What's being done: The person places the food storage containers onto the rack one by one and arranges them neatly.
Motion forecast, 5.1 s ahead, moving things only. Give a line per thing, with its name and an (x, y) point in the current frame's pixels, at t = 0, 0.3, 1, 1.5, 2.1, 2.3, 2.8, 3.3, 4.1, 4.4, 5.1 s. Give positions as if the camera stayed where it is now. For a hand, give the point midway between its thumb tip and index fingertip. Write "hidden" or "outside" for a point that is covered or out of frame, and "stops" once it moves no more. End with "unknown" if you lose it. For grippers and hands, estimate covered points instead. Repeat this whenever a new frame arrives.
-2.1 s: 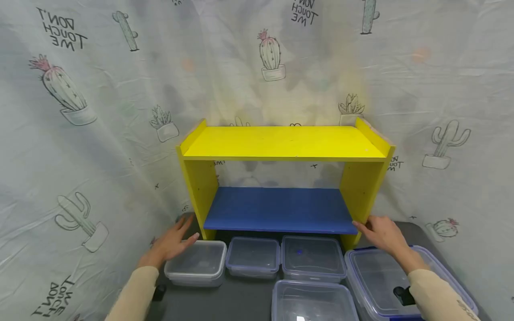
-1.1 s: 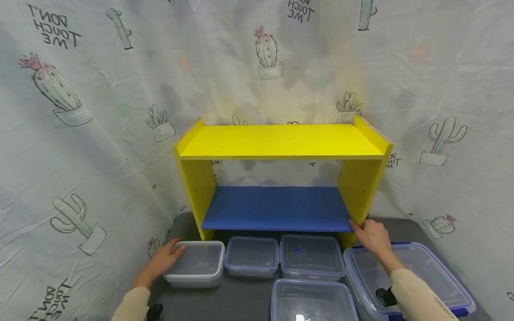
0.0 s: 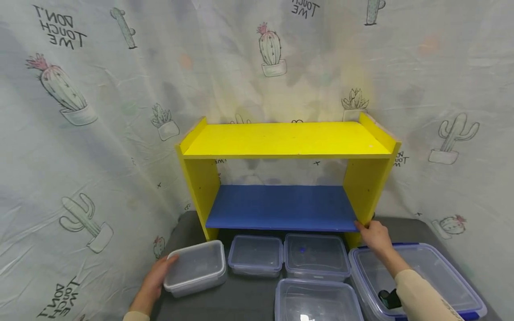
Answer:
clear food container with white-rimmed lid: (195, 267) (195, 270) (195, 275) (195, 278) (189, 270) (191, 264) (200, 254) (205, 243) (214, 229) (215, 225) (221, 216)
left hand: (171, 257) (170, 262) (164, 271) (163, 273) (156, 270) (158, 264) (163, 258) (170, 248) (182, 235) (185, 233) (195, 227)

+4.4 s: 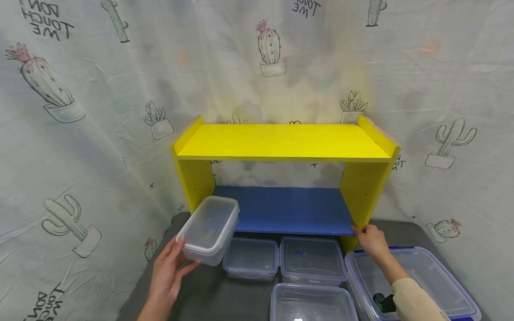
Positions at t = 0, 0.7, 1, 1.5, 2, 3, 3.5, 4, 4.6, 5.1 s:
clear food container with white-rimmed lid: (210, 228) (217, 219) (220, 214) (222, 207) (222, 206) (224, 202) (224, 200) stops
left hand: (179, 236) (189, 230) (196, 227) (200, 219) (195, 221) (223, 219) (223, 215) (223, 214) (221, 215) (213, 236)

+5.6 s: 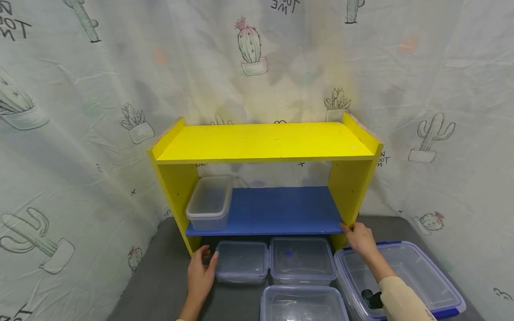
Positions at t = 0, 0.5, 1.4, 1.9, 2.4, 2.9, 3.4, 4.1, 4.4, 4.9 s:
small clear food container with blue-rimmed lid: (241, 260) (238, 264) (231, 281) (229, 282) (229, 277) (234, 277) (247, 274) (250, 246) (252, 239) (250, 229)
left hand: (208, 251) (209, 255) (206, 278) (203, 281) (202, 273) (206, 270) (217, 267) (218, 248) (220, 242) (221, 238)

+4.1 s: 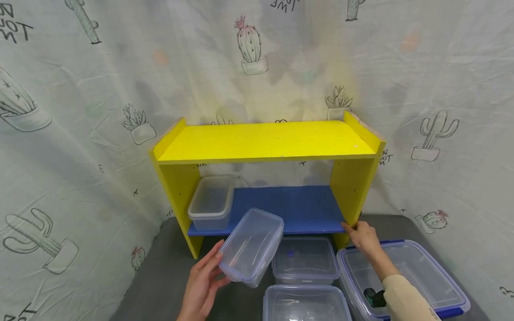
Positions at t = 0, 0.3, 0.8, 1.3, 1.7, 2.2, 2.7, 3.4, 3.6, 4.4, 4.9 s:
small clear food container with blue-rimmed lid: (251, 246) (252, 239) (250, 230) (251, 222) (254, 221) (254, 221) (254, 212) (253, 206) (252, 203) stops
left hand: (220, 248) (221, 242) (223, 238) (225, 234) (227, 235) (254, 252) (263, 240) (260, 231) (258, 227) (259, 226) (258, 236)

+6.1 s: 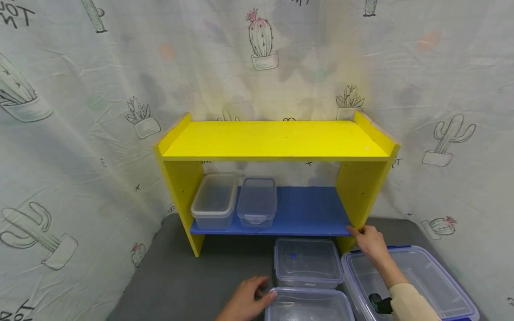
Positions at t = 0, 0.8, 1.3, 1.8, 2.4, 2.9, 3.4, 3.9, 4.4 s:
medium clear food container with blue-rimmed lid: (309, 309) (309, 310) (311, 311) (310, 310) (311, 310) (310, 297) (305, 280) (299, 261) (297, 247)
left hand: (270, 290) (276, 299) (280, 298) (279, 296) (275, 294) (265, 278) (258, 266) (256, 257) (256, 253)

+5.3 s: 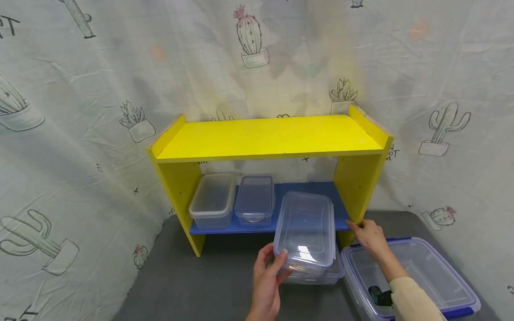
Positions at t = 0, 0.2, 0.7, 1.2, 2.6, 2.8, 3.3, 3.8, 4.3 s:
medium clear food container with blue-rimmed lid: (305, 232) (308, 232) (311, 225) (311, 218) (311, 211) (311, 208) (312, 201) stops
left hand: (280, 250) (283, 249) (287, 244) (287, 242) (321, 259) (320, 255) (324, 249) (327, 243) (315, 246)

